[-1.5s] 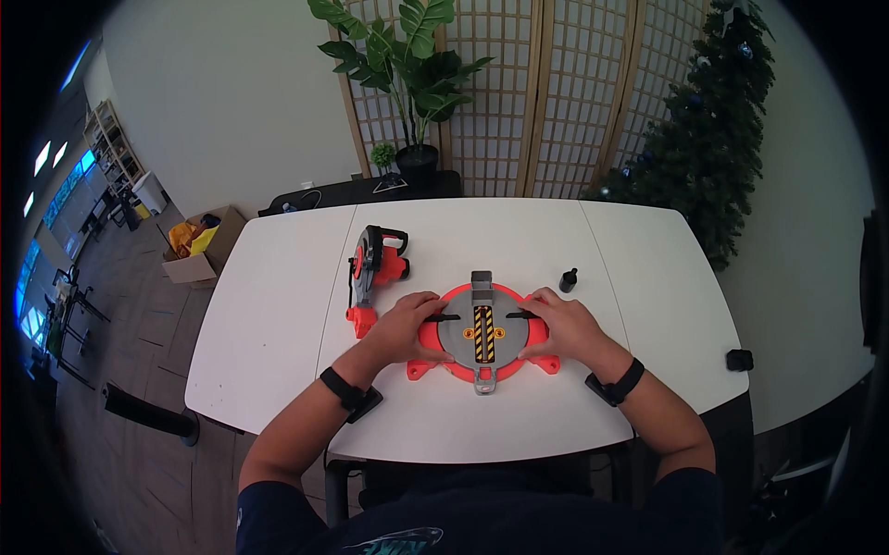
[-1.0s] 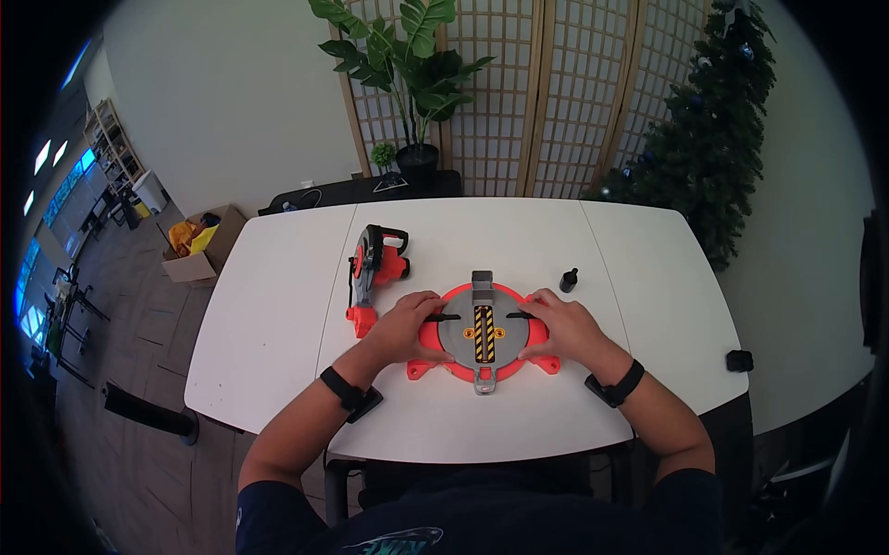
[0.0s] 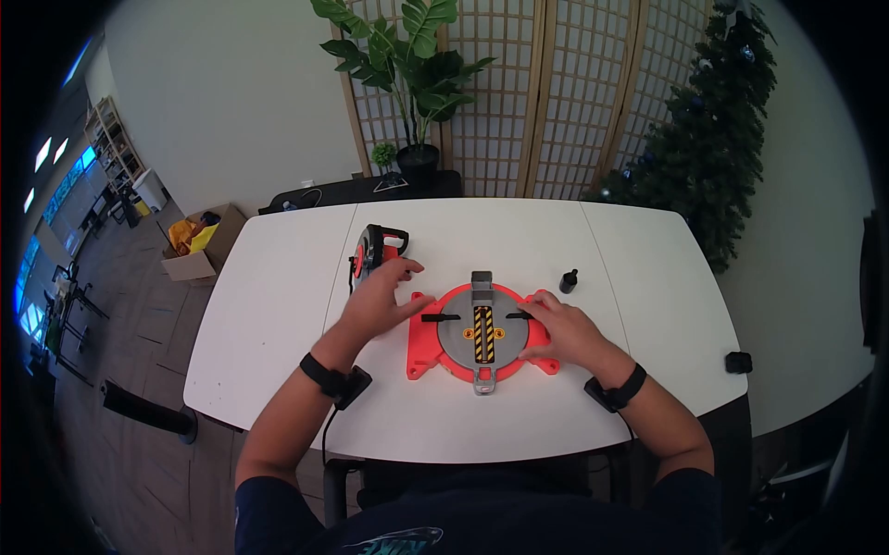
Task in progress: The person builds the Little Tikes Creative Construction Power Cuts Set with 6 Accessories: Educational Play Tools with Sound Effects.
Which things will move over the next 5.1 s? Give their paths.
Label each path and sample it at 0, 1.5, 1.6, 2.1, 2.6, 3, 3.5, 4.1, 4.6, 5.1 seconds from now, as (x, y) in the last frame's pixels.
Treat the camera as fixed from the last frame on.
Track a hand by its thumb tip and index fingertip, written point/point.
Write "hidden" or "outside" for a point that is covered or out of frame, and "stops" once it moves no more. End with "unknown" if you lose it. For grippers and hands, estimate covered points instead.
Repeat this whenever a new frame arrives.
black and orange toy saw head: (375, 259) (378, 264) (383, 261) (416, 238) (456, 253) (471, 257) (486, 264) (489, 274) (476, 272) (474, 274)
left hand: (432, 303)/(417, 265) (377, 250)/(361, 246) (375, 250)/(361, 246) (401, 237)/(393, 211) (428, 264)/(438, 230) (442, 283)/(463, 260) (425, 264)/(407, 216) (438, 287)/(418, 271) (438, 279)/(412, 277) (438, 276)/(420, 269)
right hand: (525, 356)/(522, 303) (533, 312)/(538, 291) (533, 313)/(538, 291) (515, 325)/(505, 285) (520, 267)/(496, 276) (539, 254)/(515, 295) (564, 245)/(534, 285) (568, 243)/(537, 276) (526, 270)/(536, 290) (514, 271)/(533, 283)

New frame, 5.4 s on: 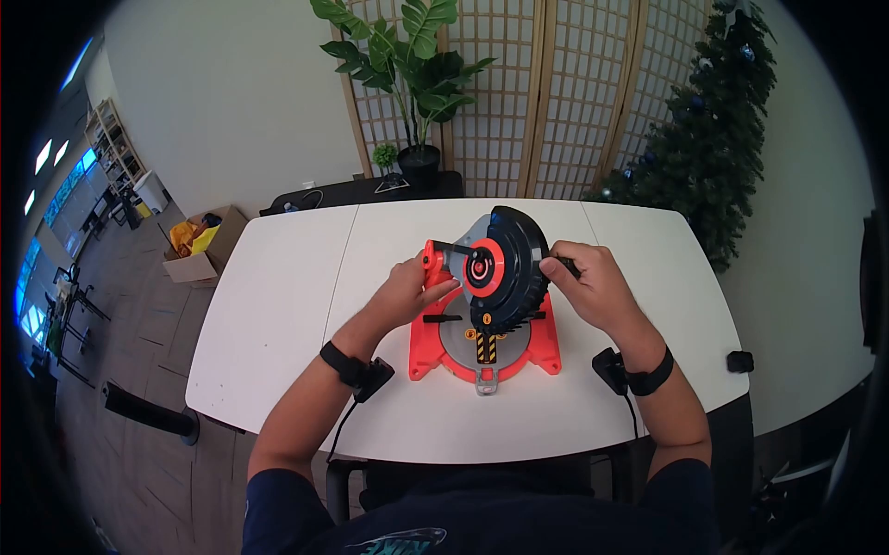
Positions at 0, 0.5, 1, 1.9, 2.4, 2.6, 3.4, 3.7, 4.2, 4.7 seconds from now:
left hand: (451, 283)/(442, 266) (466, 278)/(456, 246) (477, 279)/(472, 247) (476, 292)/(462, 258) (471, 291)/(465, 246) (473, 295)/(471, 247) (470, 291)/(464, 256) stops
right hand: (535, 257)/(547, 272) (523, 247)/(557, 259) (509, 245)/(541, 244) (499, 253)/(527, 242) (497, 254)/(528, 242) (496, 254)/(528, 243) (495, 265)/(528, 254) (496, 274)/(531, 262) stops

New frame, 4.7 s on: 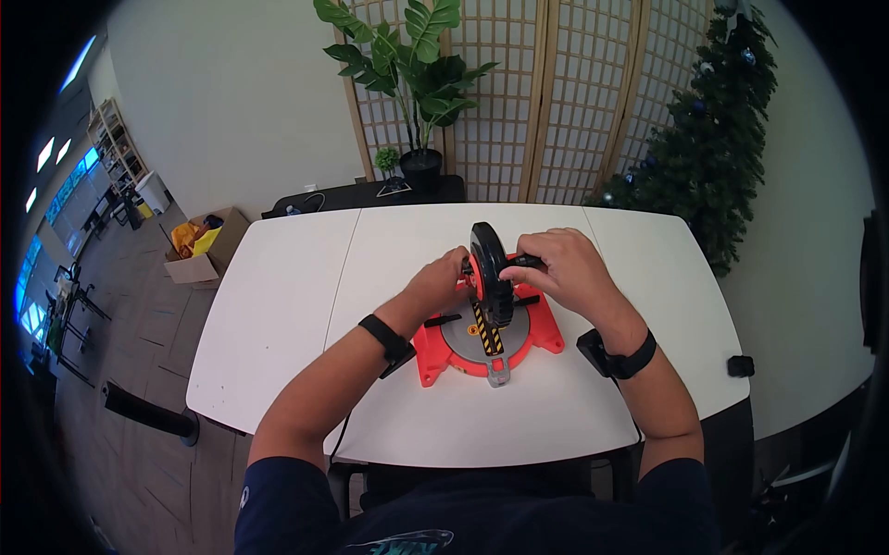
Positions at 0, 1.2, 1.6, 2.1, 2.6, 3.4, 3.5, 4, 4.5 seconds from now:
black and orange toy saw head: (492, 272) (494, 285) (497, 300) (497, 310) (496, 293) (492, 285) stops
left hand: (473, 288)/(467, 260) (472, 296)/(469, 253) (469, 339)/(444, 286) (458, 366)/(448, 293) (458, 370)/(449, 295) (455, 367)/(449, 294) (453, 367)/(447, 293) (437, 373)/(431, 297) (437, 367)/(436, 296)
right hand: (501, 274)/(536, 262) (507, 302)/(537, 288) (515, 342)/(535, 315) (523, 361)/(529, 336) (541, 310)/(539, 288) (530, 296)/(545, 257) (533, 308)/(562, 248) (543, 354)/(553, 298) (531, 353)/(528, 289)

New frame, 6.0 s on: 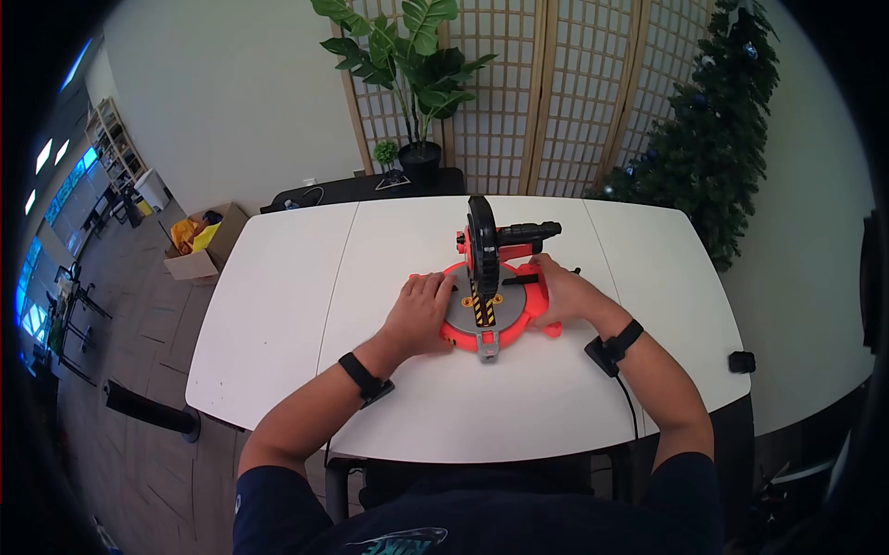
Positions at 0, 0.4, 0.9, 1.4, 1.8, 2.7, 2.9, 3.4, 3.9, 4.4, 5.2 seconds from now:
black and orange toy saw head: (486, 244) (486, 244) (484, 235) (482, 235) (484, 234) (483, 228) stops
small black screw knob: (575, 272) (575, 272) (575, 272) (570, 281) (552, 285) (503, 368) (507, 362) stops
right hand: (531, 324)/(533, 262) (532, 325)/(534, 256) (567, 262)/(578, 244) (569, 294)/(575, 274) (550, 301)/(558, 277) (508, 362)/(500, 361) (503, 358)/(500, 363) (513, 350)/(503, 355) (512, 341)/(508, 352) (513, 338)/(514, 343) (513, 344)/(516, 342)

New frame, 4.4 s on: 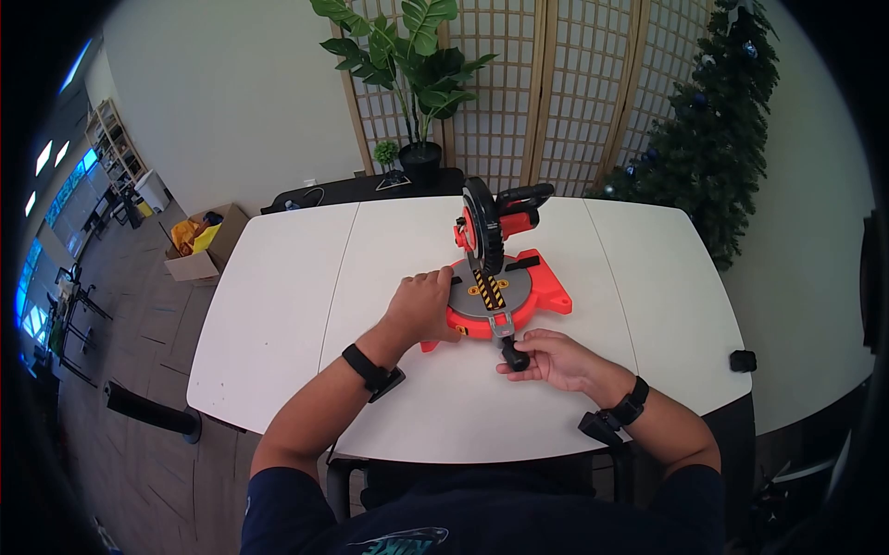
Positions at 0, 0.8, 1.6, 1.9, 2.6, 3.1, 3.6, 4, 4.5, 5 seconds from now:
right hand: (515, 336)/(516, 341) (515, 342)/(518, 340) (511, 345)/(510, 344) (510, 344)/(510, 346) (513, 342)/(510, 346) (518, 340)/(506, 350) stops

